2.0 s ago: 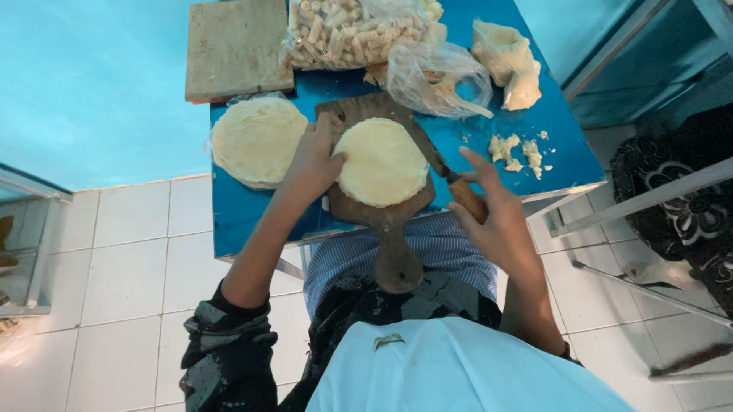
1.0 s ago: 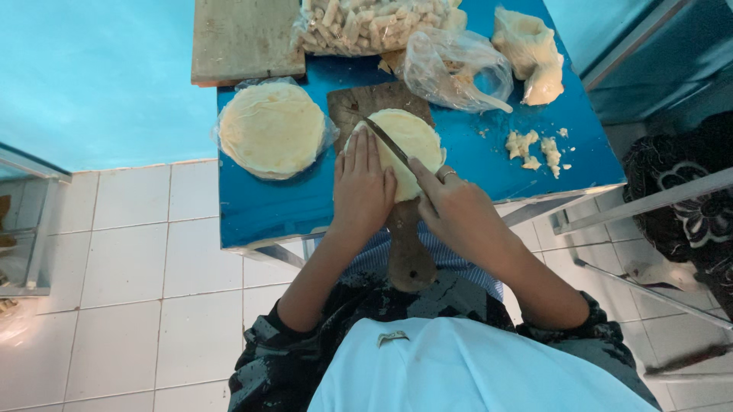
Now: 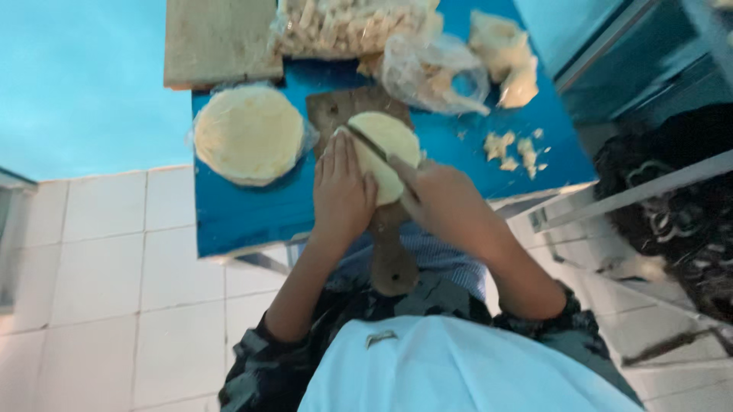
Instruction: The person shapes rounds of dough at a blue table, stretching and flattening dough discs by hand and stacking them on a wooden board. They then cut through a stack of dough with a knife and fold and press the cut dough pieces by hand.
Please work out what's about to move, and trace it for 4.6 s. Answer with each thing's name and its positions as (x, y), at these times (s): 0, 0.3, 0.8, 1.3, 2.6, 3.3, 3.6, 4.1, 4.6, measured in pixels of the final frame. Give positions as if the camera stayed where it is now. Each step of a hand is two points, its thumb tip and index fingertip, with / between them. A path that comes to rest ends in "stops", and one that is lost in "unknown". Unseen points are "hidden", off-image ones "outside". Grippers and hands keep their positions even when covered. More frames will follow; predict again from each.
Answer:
knife with wooden handle: (387, 160) (384, 160) (392, 170) (395, 176) (400, 178) (410, 191) (420, 202) (418, 200) (415, 194)
right hand: (406, 193)/(391, 151) (398, 194)/(384, 152) (406, 202)/(394, 160) (407, 212)/(397, 167) (421, 220)/(408, 176) (429, 236)/(419, 190) (442, 247)/(431, 202) (436, 246)/(426, 200) (433, 240)/(424, 195)

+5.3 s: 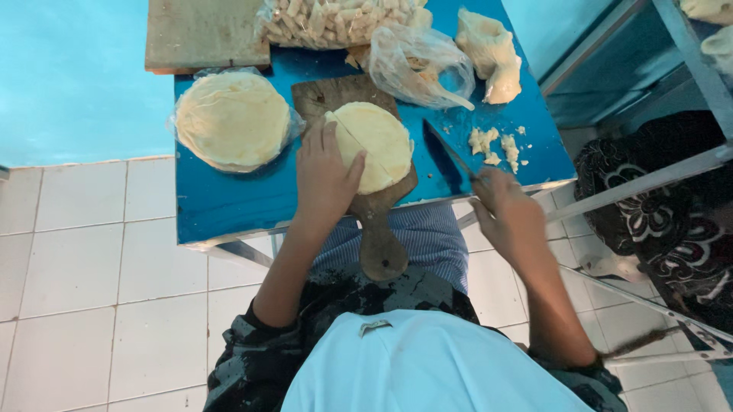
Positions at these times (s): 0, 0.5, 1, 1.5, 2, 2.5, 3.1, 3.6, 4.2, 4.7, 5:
knife with wooden handle: (470, 174) (461, 165) (451, 155) stops
stack of pale yellow dough sheets: (365, 148) (366, 149) (365, 148) (364, 151) (348, 174) (354, 165) (360, 155) (348, 163) (348, 164) (371, 149) (370, 151)
half-round stack of dough sheets: hidden hidden hidden (387, 137) (473, 116) (501, 122) (367, 143) hidden hidden hidden hidden
left hand: (363, 156)/(332, 122) (348, 141)/(323, 116) (344, 133)/(341, 120) (340, 141)/(339, 125) (344, 160)/(351, 138) (325, 153)/(319, 136) (348, 161)/(347, 147) (325, 161)/(306, 148) (326, 170)/(314, 147) (350, 154)/(343, 141) (342, 158)/(323, 136)
right hand: (470, 200)/(482, 169) (367, 135)/(353, 90) (374, 125)/(364, 103) (381, 120)/(362, 99) (494, 102)/(487, 82) (508, 103)/(506, 76) (386, 125)/(381, 96) (378, 152)/(378, 117) (370, 166)/(350, 109) (395, 138)/(378, 91) (398, 133)/(390, 92)

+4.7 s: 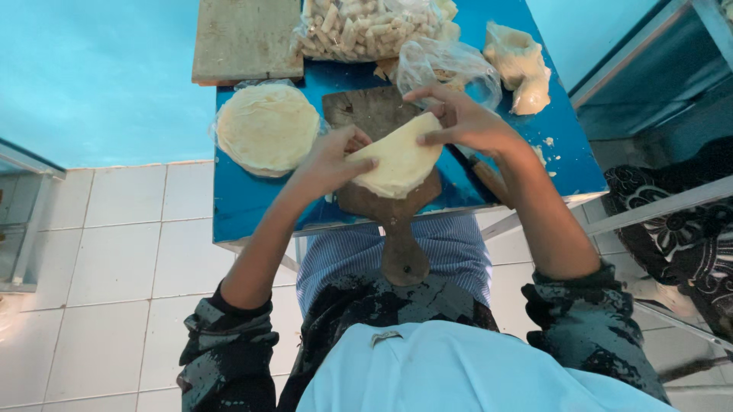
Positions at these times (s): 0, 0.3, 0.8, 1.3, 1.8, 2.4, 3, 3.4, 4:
knife with wooden handle: (473, 160) (473, 160) (475, 161) (460, 193) (432, 193) (430, 189) (421, 179) (415, 181) (429, 192)
left hand: (376, 162)/(368, 149) (367, 165)/(350, 144) (399, 189)/(396, 152) (411, 207)/(395, 164) (415, 204)/(398, 167) (414, 201)/(399, 165) (408, 201)/(397, 167) (412, 199)/(401, 165) (408, 196)/(398, 176)
right hand: (420, 148)/(404, 101) (423, 142)/(417, 102) (474, 189)/(479, 147) (477, 228)/(468, 183) (454, 230)/(444, 183) (448, 225)/(441, 178) (437, 207)/(429, 169) (435, 208)/(428, 169) (447, 221)/(439, 179)

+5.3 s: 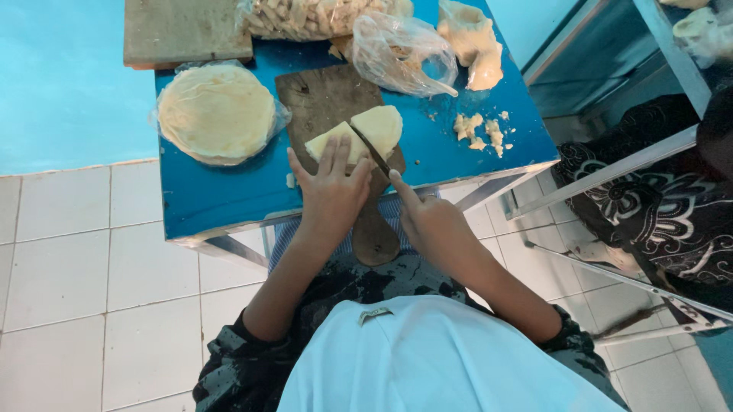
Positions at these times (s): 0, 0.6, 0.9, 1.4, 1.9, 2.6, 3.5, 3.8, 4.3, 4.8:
knife with wooden handle: (391, 175) (399, 186) (473, 192) (413, 127) stops
stack of pale yellow dough sheets: (357, 137) (357, 137) (357, 137) (363, 144) (360, 153) (317, 86) (310, 82) (302, 79) stops
wedge-shaped stack of dough sheets: (379, 128) (379, 128) (379, 128) (381, 132) (390, 140) (391, 113) (313, 78) hidden hidden hidden
round pale dough sheets: (216, 113) (216, 113) (216, 113) (216, 113) (216, 113) (216, 113) (223, 109) (237, 97) (341, 153) (349, 167)
left hand: (365, 177)/(363, 162) (364, 176)/(360, 164) (362, 172)/(357, 151) (352, 151)/(325, 124) (352, 162)/(345, 131) (311, 74)/(307, 78) (276, 159)/(262, 127) (234, 104)/(225, 104) (367, 191)/(369, 177) (369, 195)/(367, 185)
right hand: (405, 215)/(398, 171) (417, 231)/(409, 188) (481, 219)/(498, 181) (395, 144)/(380, 101) (392, 153)/(361, 131) (386, 118)/(366, 86) (309, 64)/(306, 18) (328, 78)/(321, 35) (397, 165)/(402, 127) (381, 206)/(379, 161)

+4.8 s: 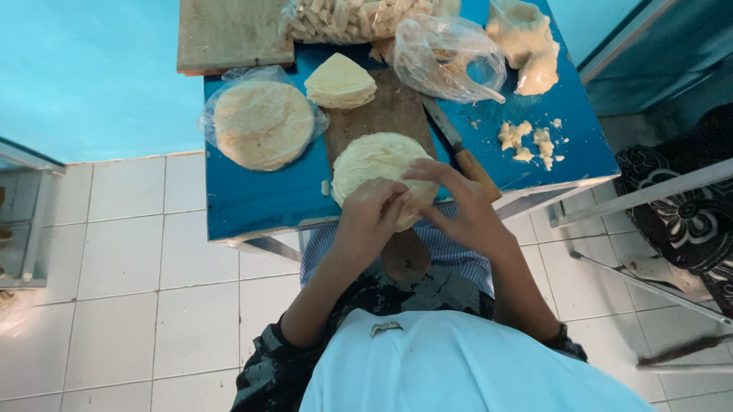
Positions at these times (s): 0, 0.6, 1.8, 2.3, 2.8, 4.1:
round pale dough sheets: (384, 175) (386, 181) (410, 171) (403, 181) (504, 169) (390, 169)
thin round dough sheet: hidden hidden hidden hidden (267, 118) (249, 132)
left hand: (404, 200)/(402, 189) (356, 200)/(342, 211) (390, 191)/(380, 175) (378, 182)/(337, 131) (246, 113)/(222, 65) (361, 176)/(358, 176)
right hand: (416, 211)/(416, 166) (411, 216)/(393, 174) (416, 189)/(438, 146) (448, 177)/(464, 136) (554, 162)/(576, 132) (434, 162)/(445, 139)

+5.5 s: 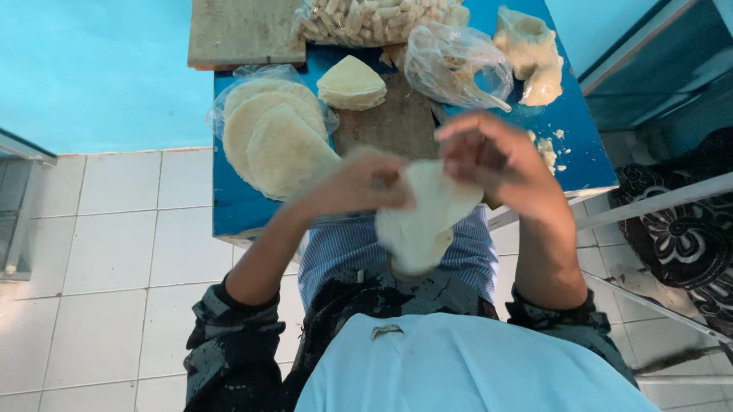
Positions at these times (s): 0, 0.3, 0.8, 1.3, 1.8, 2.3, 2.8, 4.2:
round pale dough sheets: (424, 212) (404, 99) (396, 165) (394, 170) (393, 164) stops
thin round dough sheet: (291, 154) (291, 154) (291, 154) (291, 154) (291, 154) (303, 169) (391, 153) (400, 188)
left hand: (413, 203)/(407, 187) (376, 130)/(375, 124) (356, 196)/(363, 186) (401, 129)/(402, 125) (388, 118)/(393, 102) (304, 148)/(305, 133) (381, 164)/(370, 148) (327, 179)/(327, 178)
right hand: (451, 170)/(447, 139) (451, 133)/(454, 118) (428, 189)/(428, 174) (416, 189)/(414, 159) (411, 186)/(406, 156) (402, 205)/(400, 166) (376, 206)/(425, 151) (476, 172)/(489, 149)

